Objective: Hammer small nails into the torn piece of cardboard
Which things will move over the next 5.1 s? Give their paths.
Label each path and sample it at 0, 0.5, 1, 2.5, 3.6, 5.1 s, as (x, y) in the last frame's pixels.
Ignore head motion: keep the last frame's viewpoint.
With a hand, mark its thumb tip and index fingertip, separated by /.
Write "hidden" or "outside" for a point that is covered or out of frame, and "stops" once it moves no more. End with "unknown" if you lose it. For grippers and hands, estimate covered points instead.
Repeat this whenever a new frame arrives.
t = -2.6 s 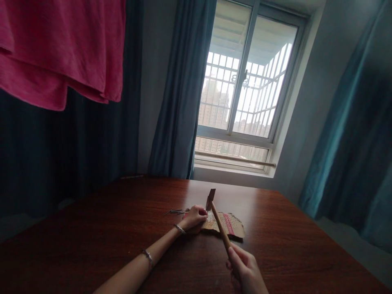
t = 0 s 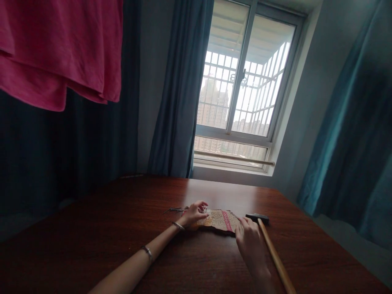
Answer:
small metal nail: hidden hidden hidden (212, 206) (208, 213) (208, 212)
left hand: (208, 215)/(208, 207) (193, 194)/(192, 196) (167, 213)/(166, 210) (204, 208)/(206, 200) (209, 211)/(209, 210) (209, 212)/(208, 212)
right hand: (240, 226)/(239, 220) (223, 207)/(219, 204) (224, 209)/(220, 208) (212, 207)/(210, 208) (210, 213)/(208, 214) (275, 263)/(281, 263)

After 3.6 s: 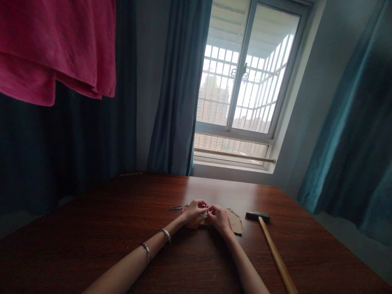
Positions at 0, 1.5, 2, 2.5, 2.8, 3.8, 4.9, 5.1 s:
wooden-handled hammer: (270, 243) (270, 243) (257, 238) (241, 232) (230, 228) (222, 225) stops
right hand: (209, 211)/(208, 212) (276, 262)/(282, 262) unknown

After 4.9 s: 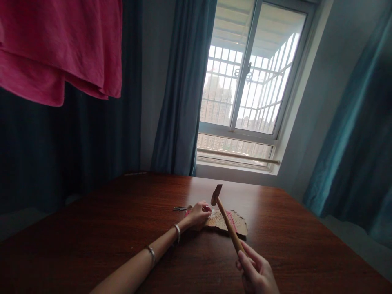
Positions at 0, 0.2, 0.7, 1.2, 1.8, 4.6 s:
wooden-handled hammer: (229, 227) (229, 228) (229, 230) (230, 227) (232, 229) (289, 246)
left hand: (210, 213)/(211, 214) (210, 213)/(211, 214) (210, 213)/(210, 214) (210, 213)/(210, 214) (211, 215)/(211, 211) (180, 209)/(181, 209)
right hand: (241, 252)/(235, 241) (241, 252)/(236, 241) (241, 253)/(236, 243) (242, 253)/(237, 243) (242, 253)/(238, 243) (287, 256)/(287, 247)

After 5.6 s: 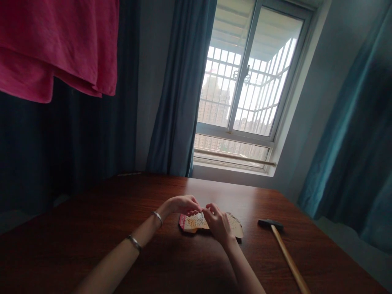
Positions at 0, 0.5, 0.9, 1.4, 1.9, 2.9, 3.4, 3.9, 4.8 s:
wooden-handled hammer: (282, 247) (282, 247) (282, 247) (282, 247) (282, 247) (282, 247) (271, 242) (259, 237) (225, 229)
small metal nail: (202, 209) (215, 204) (212, 210) (211, 213) (209, 215) stops
left hand: (199, 211)/(198, 214) (201, 209)/(207, 201) (202, 214)/(207, 210) (203, 215)/(205, 214) (206, 216)/(208, 210) (210, 214)/(210, 213) stops
right hand: (207, 213)/(203, 212) (214, 207)/(213, 206) (212, 212)/(210, 212) (213, 214)/(210, 215) (212, 216)/(209, 216) (236, 217)/(234, 213) unknown

